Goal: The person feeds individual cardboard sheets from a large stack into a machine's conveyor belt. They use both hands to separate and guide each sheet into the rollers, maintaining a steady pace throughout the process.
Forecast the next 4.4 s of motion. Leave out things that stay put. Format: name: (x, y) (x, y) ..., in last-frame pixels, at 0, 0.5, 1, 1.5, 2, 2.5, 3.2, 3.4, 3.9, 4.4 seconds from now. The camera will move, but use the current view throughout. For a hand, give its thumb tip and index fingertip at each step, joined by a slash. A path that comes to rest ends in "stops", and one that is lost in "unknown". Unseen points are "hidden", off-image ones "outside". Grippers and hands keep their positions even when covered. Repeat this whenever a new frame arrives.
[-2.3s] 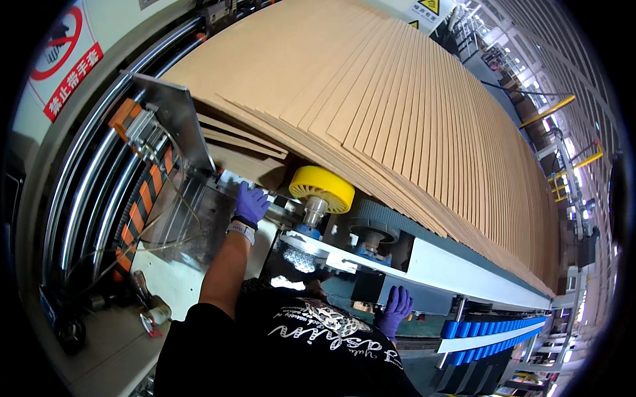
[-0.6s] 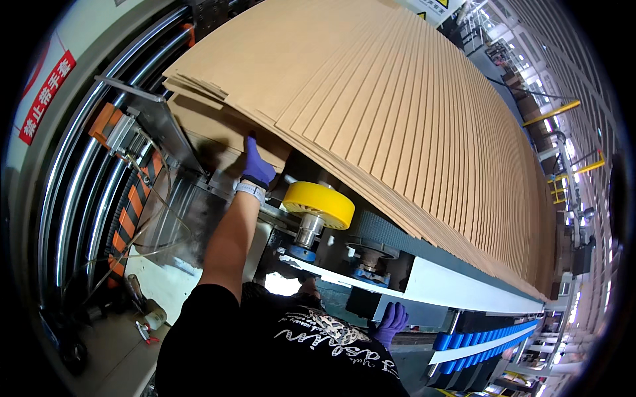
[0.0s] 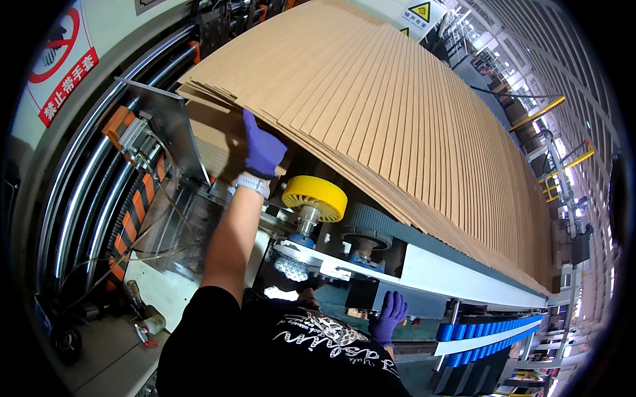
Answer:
stack of brown cardboard sheets: (373, 114) (386, 117) (373, 107) (375, 115) (367, 127) (366, 127) (358, 111) (375, 108) (387, 117) (389, 116)
left hand: (245, 114)/(269, 109) (245, 105)/(270, 97) (240, 97)/(264, 93) (222, 136)/(222, 137) (241, 193)/(252, 206) (240, 160)/(256, 169) (247, 145)/(266, 135) (248, 151)/(267, 147) (240, 133)/(257, 140) (244, 136)/(256, 138)

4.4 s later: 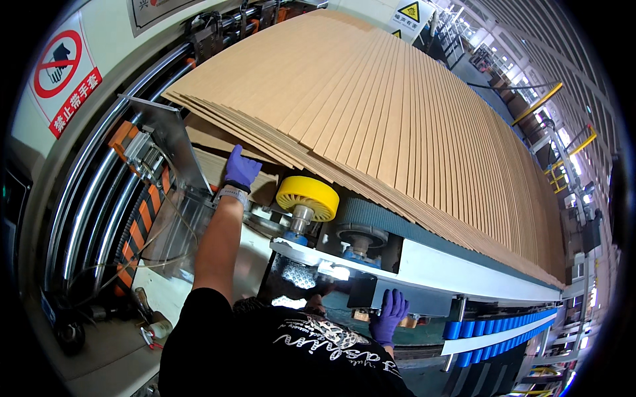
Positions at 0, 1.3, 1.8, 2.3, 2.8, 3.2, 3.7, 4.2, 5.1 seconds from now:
stack of brown cardboard sheets: (378, 114) (362, 121) (362, 121) (358, 122) (356, 118) (361, 112) (361, 119) (357, 112) (365, 124)
left hand: (239, 144)/(251, 147) (220, 173)/(227, 178) (222, 176)/(238, 176) (230, 153)/(247, 146) (216, 154)/(230, 146) (247, 146)/(245, 140) (257, 163)/(262, 177) (240, 144)/(259, 142) (246, 226)/(255, 225)

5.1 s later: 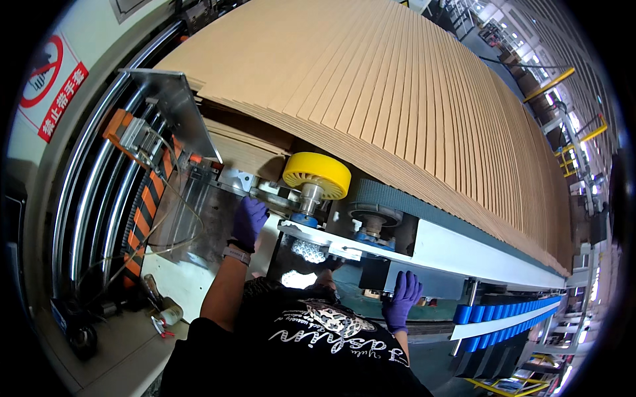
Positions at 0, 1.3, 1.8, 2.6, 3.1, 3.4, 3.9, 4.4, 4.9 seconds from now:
stack of brown cardboard sheets: (368, 89) (368, 89) (368, 89) (368, 89) (368, 89) (368, 89) (368, 89) (383, 81) (392, 87)
left hand: (254, 205)/(262, 204) (255, 124)/(266, 128) (219, 112)/(234, 113) (266, 187)/(263, 192) (246, 248)/(251, 255) (242, 241)/(247, 245) (252, 189)/(260, 192) (241, 106)/(232, 73) (258, 101)/(251, 104)

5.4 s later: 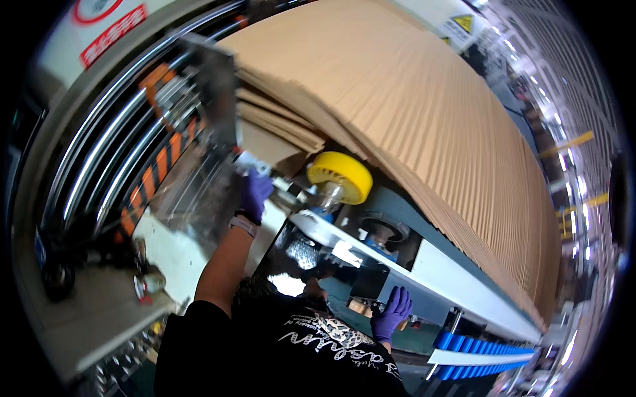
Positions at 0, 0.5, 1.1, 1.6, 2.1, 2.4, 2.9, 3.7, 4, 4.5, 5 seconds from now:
left hand: (250, 173)/(258, 174) (246, 314)/(247, 316) (288, 357)/(287, 354) (300, 353)/(297, 351) (255, 340)/(259, 342) (248, 319)/(247, 316) (244, 313)/(241, 311) (248, 273)/(247, 269) (259, 253)/(253, 256) (264, 212)/(264, 219) (292, 192)/(295, 187)
right hand: (375, 305)/(397, 287) (394, 291)/(412, 276) (382, 292)/(404, 270) (391, 272)/(402, 254) (382, 292)/(400, 272) (378, 298)/(397, 279) (378, 298)/(396, 281) (375, 301)/(389, 283) (375, 307)/(394, 286) (372, 307)/(394, 286) (380, 303)/(396, 287)

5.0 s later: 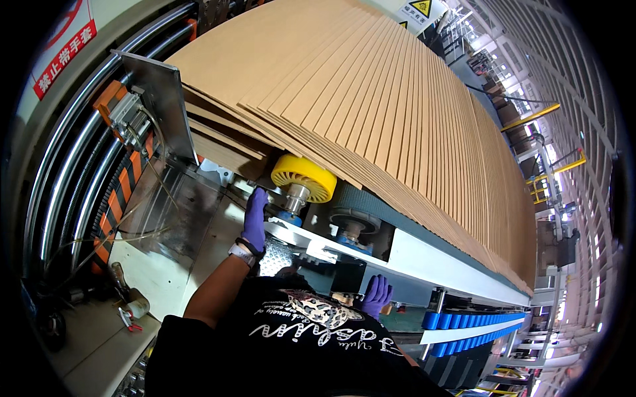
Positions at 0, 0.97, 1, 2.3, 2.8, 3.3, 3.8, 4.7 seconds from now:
stack of brown cardboard sheets: (373, 99) (373, 99) (373, 99) (383, 111) (387, 113) (393, 110) stops
left hand: (258, 196)/(261, 189) (283, 211)/(277, 185) (283, 211)/(277, 185) (229, 74)/(241, 75) (249, 126)/(242, 106) (218, 101)/(217, 93) (261, 177)/(261, 176) (209, 140)/(217, 142)

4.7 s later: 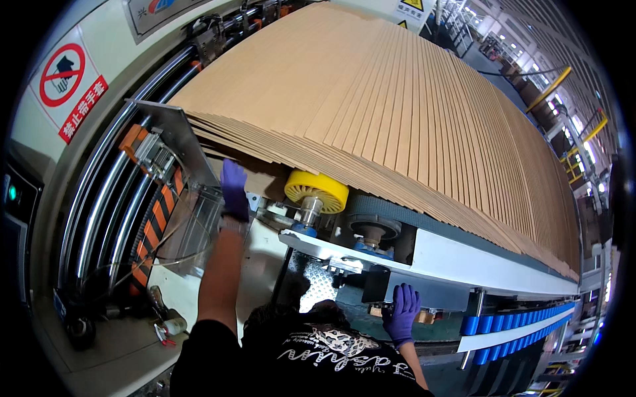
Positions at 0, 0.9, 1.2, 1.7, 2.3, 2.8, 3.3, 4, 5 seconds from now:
stack of brown cardboard sheets: (373, 109) (373, 109) (373, 109) (467, 145) (398, 123) (389, 113) (396, 112) (380, 113) (380, 113)
left hand: (227, 166)/(234, 167) (219, 120)/(216, 126) (237, 122)/(221, 113) (239, 114)/(229, 91) (272, 131)/(261, 127) (270, 124)/(262, 132) (254, 117)/(245, 125) (270, 179)/(272, 179) (297, 218)/(291, 206)
right hand: (384, 311)/(398, 287) (377, 303)/(390, 283) (375, 294)/(387, 278) (374, 294)/(385, 275) (381, 307)/(393, 285) (386, 306)/(394, 286) (389, 305)/(395, 287) (388, 306)/(394, 287) (390, 305)/(400, 286)

